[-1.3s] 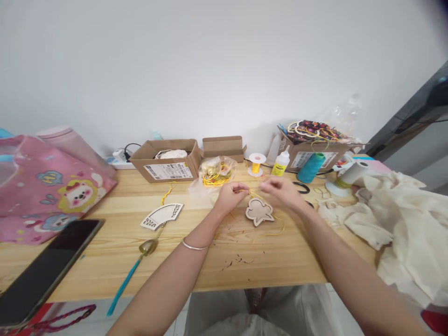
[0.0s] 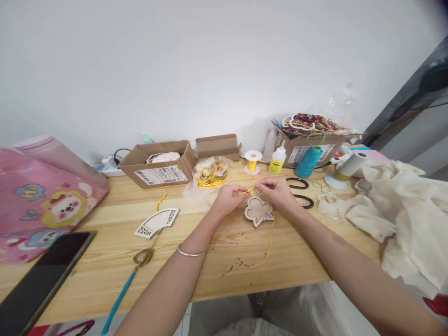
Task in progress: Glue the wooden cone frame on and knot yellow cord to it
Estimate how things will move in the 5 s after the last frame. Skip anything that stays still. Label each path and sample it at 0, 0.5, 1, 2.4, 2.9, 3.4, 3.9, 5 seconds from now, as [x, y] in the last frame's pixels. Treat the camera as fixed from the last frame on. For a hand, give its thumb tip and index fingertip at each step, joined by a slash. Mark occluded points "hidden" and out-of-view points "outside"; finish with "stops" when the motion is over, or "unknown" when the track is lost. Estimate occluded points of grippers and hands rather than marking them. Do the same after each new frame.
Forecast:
wooden cone-shaped frame: [258, 212] [258, 211] [258, 211] [258, 212] [258, 211] [256, 208] [259, 209] [246, 212]
length of yellow cord: [271, 213] [274, 213] [275, 214] [269, 228] [272, 227] [273, 225] [273, 224] [273, 228]
right hand: [257, 185]/[254, 189] [259, 182]/[257, 187] [264, 179]/[263, 185] [251, 191]/[250, 192] stops

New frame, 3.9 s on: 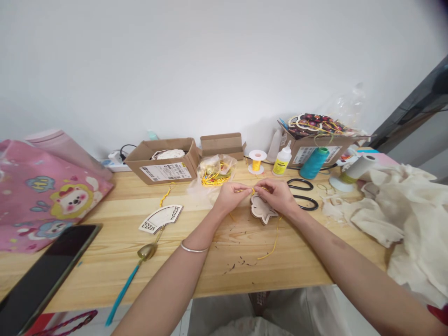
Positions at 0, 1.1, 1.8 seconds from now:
wooden cone-shaped frame: [262, 208] [250, 211] [250, 210]

